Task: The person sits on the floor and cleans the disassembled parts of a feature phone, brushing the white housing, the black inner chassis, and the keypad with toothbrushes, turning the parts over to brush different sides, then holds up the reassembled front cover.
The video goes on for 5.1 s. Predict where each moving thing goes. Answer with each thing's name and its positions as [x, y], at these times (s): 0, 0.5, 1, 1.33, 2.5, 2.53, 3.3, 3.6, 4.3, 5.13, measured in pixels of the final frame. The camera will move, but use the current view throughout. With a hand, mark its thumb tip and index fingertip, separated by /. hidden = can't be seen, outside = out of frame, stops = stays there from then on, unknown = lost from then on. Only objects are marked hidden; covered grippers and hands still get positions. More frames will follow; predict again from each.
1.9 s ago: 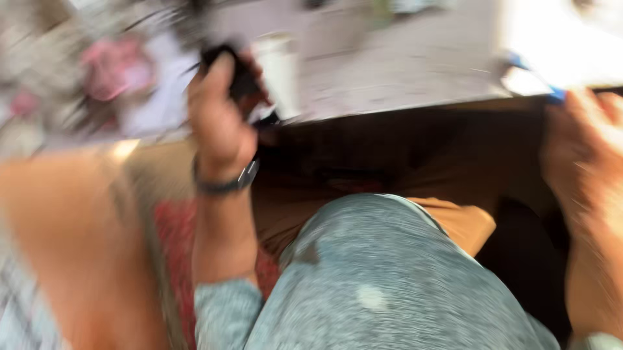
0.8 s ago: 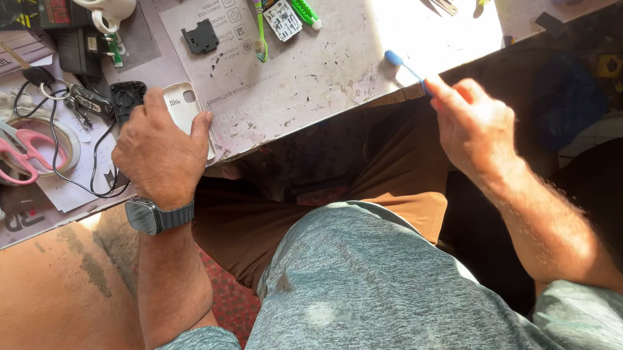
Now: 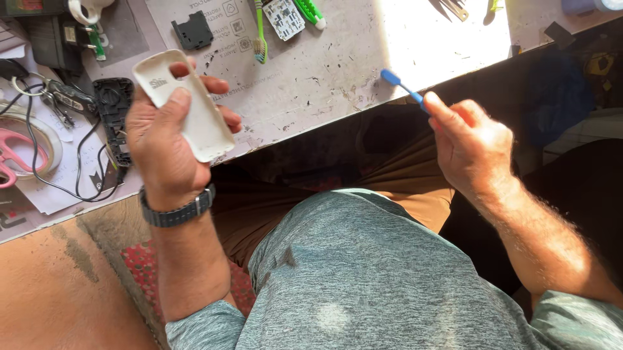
blue toothbrush: [418, 98] [410, 88] [388, 105] [365, 116] [379, 100] [401, 91] [412, 93] [395, 104] [325, 125] [309, 141]
white phone back cover: [187, 107] [224, 118] [252, 120] [274, 129] [262, 137] [261, 139] [259, 134] [265, 127] [279, 146] [273, 150]
left hand: [180, 92]/[184, 68] [180, 88]/[237, 65] [226, 85]/[264, 62] [251, 85]/[280, 80] [227, 84]/[279, 74] [229, 85]/[278, 75] [244, 90]/[281, 71] [239, 82]/[271, 48] [229, 88]/[312, 72] [222, 104]/[309, 77]
right hand: [428, 118]/[420, 99] [423, 108]/[415, 89] [397, 126]/[396, 101] [382, 142]/[369, 116] [397, 118]/[389, 102] [412, 109]/[406, 93] [425, 115]/[420, 94] [407, 125]/[403, 104] [340, 152]/[322, 146] [336, 147]/[316, 140]

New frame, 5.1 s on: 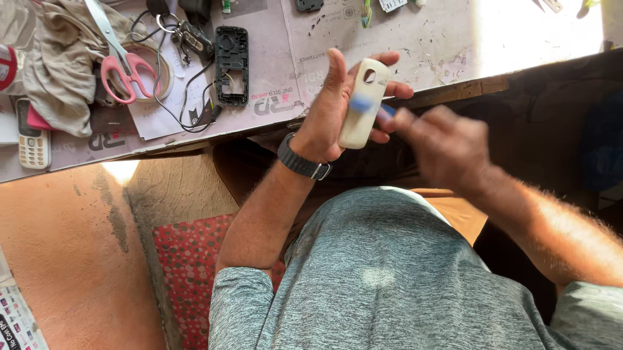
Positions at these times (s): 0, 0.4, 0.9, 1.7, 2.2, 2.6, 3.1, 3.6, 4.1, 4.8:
blue toothbrush: [386, 114] [393, 101] [402, 80] [389, 125] [414, 100] [389, 123] [382, 130] [385, 125] [377, 123] [361, 114]
white phone back cover: [363, 104] [364, 109] [362, 110] [352, 116] [355, 119] [355, 96] [345, 85] [344, 80] [336, 75] [321, 72]
left hand: [325, 59]/[394, 58] [321, 63]/[399, 65] [325, 66]/[396, 67] [322, 67]/[390, 73] [331, 70]/[396, 76] [338, 56]/[381, 49] [311, 51]/[351, 27] [299, 48]/[340, 28] [290, 47]/[336, 17] [278, 48]/[331, 26]
right hand: [410, 124]/[396, 111] [419, 113]/[398, 99] [417, 103]/[406, 87] [416, 124]/[401, 111] [426, 122]/[413, 109] [410, 135]/[394, 123] [394, 146]/[384, 131] [394, 140]/[392, 131] [387, 142]/[383, 130] [384, 138]/[377, 112]

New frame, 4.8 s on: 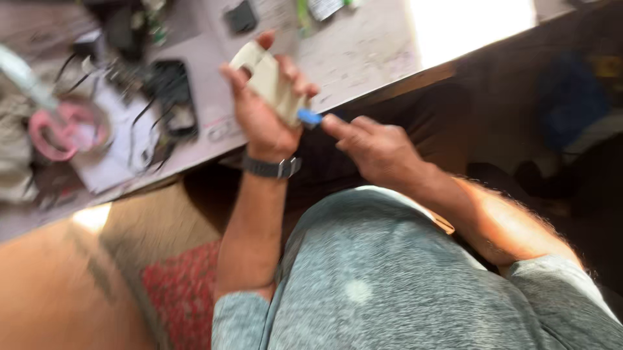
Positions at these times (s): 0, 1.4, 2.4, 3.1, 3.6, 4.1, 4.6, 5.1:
blue toothbrush: [319, 120] [412, 42] [310, 106] [305, 113] [305, 111] [307, 114] [307, 128] [321, 98]
left hand: [220, 68]/[271, 38] [219, 66]/[258, 22] [209, 69]/[255, 29] [216, 69]/[260, 33] [213, 70]/[258, 34] [215, 71]/[260, 34] [218, 72]/[263, 36] [227, 65]/[263, 28]
right hand: [347, 139]/[333, 115] [420, 72]/[414, 42] [328, 130]/[312, 109] [324, 130]/[309, 115] [325, 131]/[308, 112] [327, 132]/[310, 112] [333, 133]/[314, 115] [341, 125]/[324, 102]

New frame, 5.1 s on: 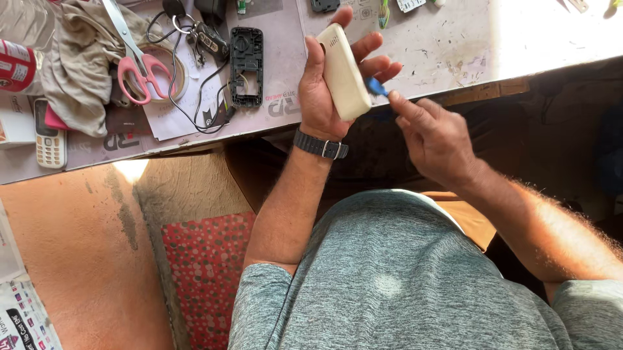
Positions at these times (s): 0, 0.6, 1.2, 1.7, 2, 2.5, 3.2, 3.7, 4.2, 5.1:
blue toothbrush: [386, 93] [374, 106] [389, 84] [382, 107] [383, 107] [397, 96] [377, 126] [367, 127] [380, 113] [357, 125]
white phone back cover: [345, 73] [357, 78] [352, 88] [356, 108] [354, 115] [353, 121] [358, 114] [361, 108] [364, 108] [355, 90]
left hand: [303, 45]/[345, 14] [311, 49]/[373, 15] [332, 35]/[396, 45] [334, 46]/[402, 69] [333, 59]/[401, 78] [334, 69]/[400, 82] [330, 59]/[403, 74] [368, 73]/[403, 66] [366, 63]/[409, 65] [330, 40]/[386, 38]
right hand: [398, 124]/[389, 97] [401, 120]/[378, 97] [409, 109]/[386, 91] [411, 108]/[383, 98] [408, 115]/[389, 103] [407, 125]/[387, 108] [407, 123]/[383, 112] [400, 128]/[370, 116] [397, 136]/[371, 122] [380, 137]/[361, 117]

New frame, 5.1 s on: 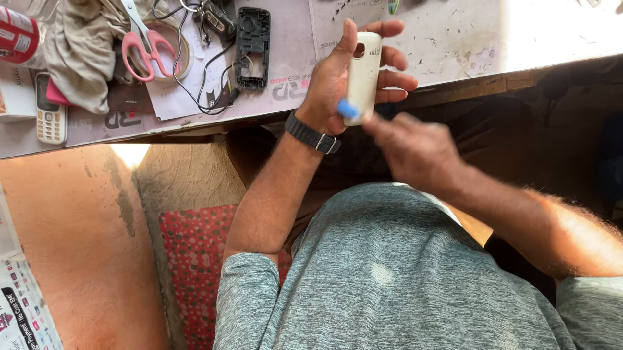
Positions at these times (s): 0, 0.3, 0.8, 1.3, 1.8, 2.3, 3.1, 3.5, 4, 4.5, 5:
blue toothbrush: [362, 116] [364, 114] [373, 109] [383, 98] [366, 104] [372, 105] [390, 74] [406, 53] [406, 51] [397, 74] [383, 98]
white phone back cover: [362, 79] [362, 76] [366, 85] [357, 73] [342, 65] [342, 63] [360, 74] [360, 80] [369, 90] [362, 90] [364, 88]
left hand: [339, 26]/[396, 26] [337, 26]/[398, 25] [345, 32]/[405, 35] [328, 20]/[387, 18] [301, 21]/[360, 24] [295, 22]/[360, 21] [329, 30]/[395, 31] [343, 34]/[409, 40] [335, 36]/[416, 41] [328, 36]/[409, 40] [331, 29]/[409, 37]
right hand: [385, 129]/[367, 106] [393, 121]/[373, 97] [408, 110]/[383, 92] [405, 115]/[384, 99] [386, 123]/[372, 99] [389, 128]/[376, 104] [412, 96]/[386, 79] [425, 86]/[388, 73] [426, 81]/[403, 59] [423, 86]/[407, 62] [415, 99]/[391, 86]

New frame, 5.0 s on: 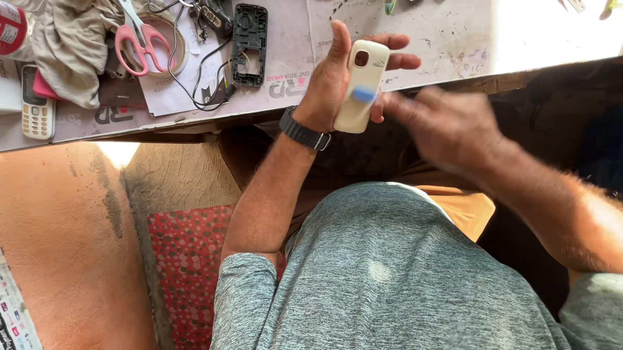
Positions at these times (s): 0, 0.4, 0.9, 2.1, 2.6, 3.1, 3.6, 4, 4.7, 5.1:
blue toothbrush: [378, 98] [380, 95] [368, 92] [395, 90] [424, 39] [434, 44] [415, 49] [500, 75] [466, 88] [397, 92]
white phone back cover: [361, 87] [356, 77] [348, 68] [361, 78] [387, 44] [384, 51] stops
black phone inner chassis: [249, 46] [249, 46] [249, 46] [249, 46] [249, 46] [248, 34] [358, 84] [361, 90] [369, 70] [381, 93]
left hand: [329, 28]/[404, 39] [331, 24]/[383, 37] [304, 18]/[369, 26] [323, 34]/[356, 32] [304, 43]/[290, 29] [270, 40]/[235, 16] [371, 90]/[360, 47] [348, 49]/[387, 43] [350, 30]/[385, 20] [363, 46]/[409, 49]
right hand: [409, 100]/[387, 87] [406, 110]/[383, 88] [386, 117]/[372, 97] [376, 116]/[402, 69] [409, 58]/[419, 44] [401, 70]/[426, 49] [378, 59]/[390, 38] [494, 92]/[503, 58] [467, 114]/[467, 83] [422, 110]/[407, 88]

